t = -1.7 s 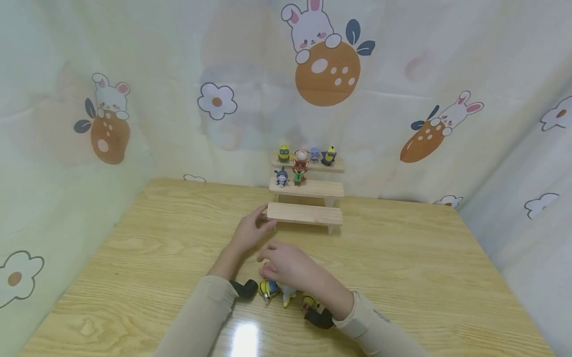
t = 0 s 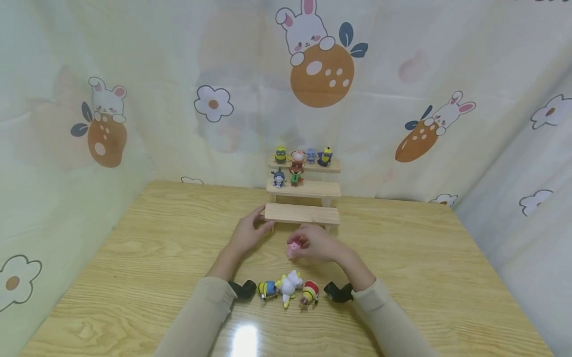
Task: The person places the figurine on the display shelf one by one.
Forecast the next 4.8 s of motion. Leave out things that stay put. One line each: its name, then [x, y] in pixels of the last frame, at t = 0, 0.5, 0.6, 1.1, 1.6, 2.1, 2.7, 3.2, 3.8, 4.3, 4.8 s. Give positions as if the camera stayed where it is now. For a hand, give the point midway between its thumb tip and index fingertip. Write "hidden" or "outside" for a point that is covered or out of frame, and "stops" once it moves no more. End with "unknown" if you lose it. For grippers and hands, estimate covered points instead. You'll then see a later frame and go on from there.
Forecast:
pink figurine: [294, 249] [301, 249] [302, 249] [307, 252] [308, 255] [307, 253] [306, 248] [310, 244] [314, 206] [313, 185] [311, 185]
right hand: [298, 247] [308, 247] [309, 247] [317, 251] [315, 255] [314, 253] [312, 248] [315, 244] [319, 206] [316, 183] [315, 185]

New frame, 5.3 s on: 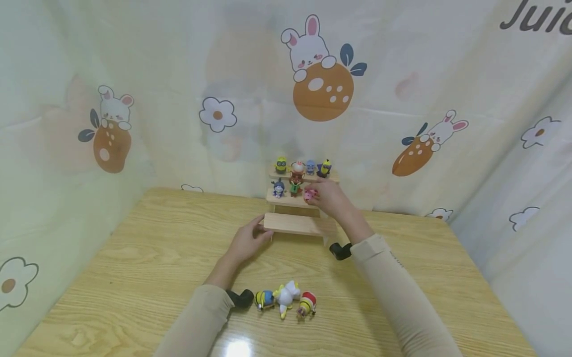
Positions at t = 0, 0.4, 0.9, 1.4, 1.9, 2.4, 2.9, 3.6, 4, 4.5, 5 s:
minion figurine in blue overalls: [265, 298] [265, 298] [265, 298] [265, 298] [265, 298] [262, 300] [264, 296] [270, 276] [275, 267] [280, 262] [285, 254]
right hand: [314, 195] [314, 195] [319, 189] [297, 243] [271, 285] [268, 297] [269, 290] [275, 273] [281, 264] [283, 259] [291, 252]

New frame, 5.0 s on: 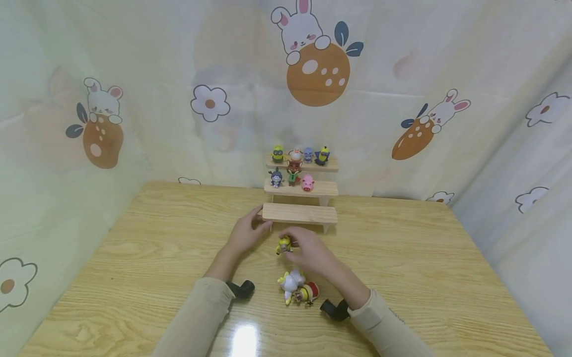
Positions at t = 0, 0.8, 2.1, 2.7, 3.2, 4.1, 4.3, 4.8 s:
minion figurine in blue overalls: [285, 245] [298, 233] [324, 180] stops
right hand: [290, 243] [305, 231] [330, 178] [331, 179] [331, 179] [338, 195] [335, 202] [331, 207]

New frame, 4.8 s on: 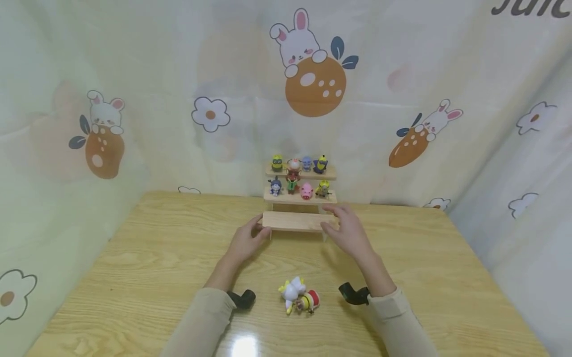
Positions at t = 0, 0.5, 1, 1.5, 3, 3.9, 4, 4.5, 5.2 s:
minion figurine in red outfit: [308, 301] [308, 301] [308, 301] hidden [315, 279] [312, 264] stops
right hand: [330, 214] [324, 219] [310, 290] [307, 306] [325, 274] [316, 258] stops

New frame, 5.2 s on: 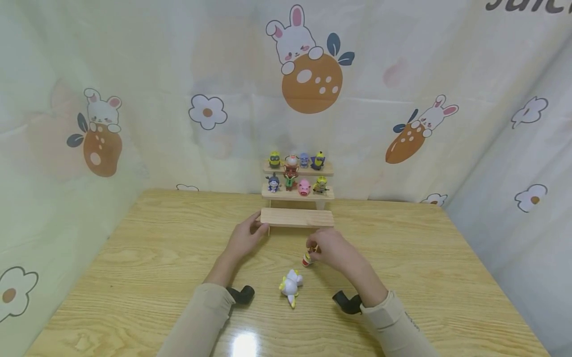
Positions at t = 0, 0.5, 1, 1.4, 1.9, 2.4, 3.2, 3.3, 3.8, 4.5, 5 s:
minion figurine in red outfit: [309, 257] [309, 258] [309, 257] [309, 257] [299, 238] [287, 212] [269, 210] stops
right hand: [317, 251] [317, 250] [317, 251] [318, 250] [309, 231] [294, 207] [279, 202] stops

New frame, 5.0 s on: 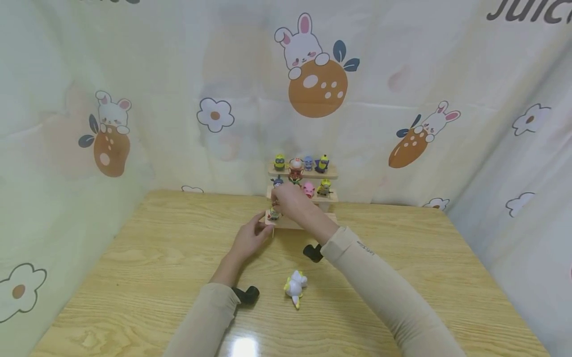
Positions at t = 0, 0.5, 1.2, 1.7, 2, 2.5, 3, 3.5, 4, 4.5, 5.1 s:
white and yellow figurine: [296, 286] [296, 286] [291, 284] [288, 283] [286, 282] [287, 283] [295, 277] [302, 268] stops
right hand: [284, 204] [294, 224] [300, 285] [299, 285] [298, 288] [300, 282] [301, 275] [309, 266] stops

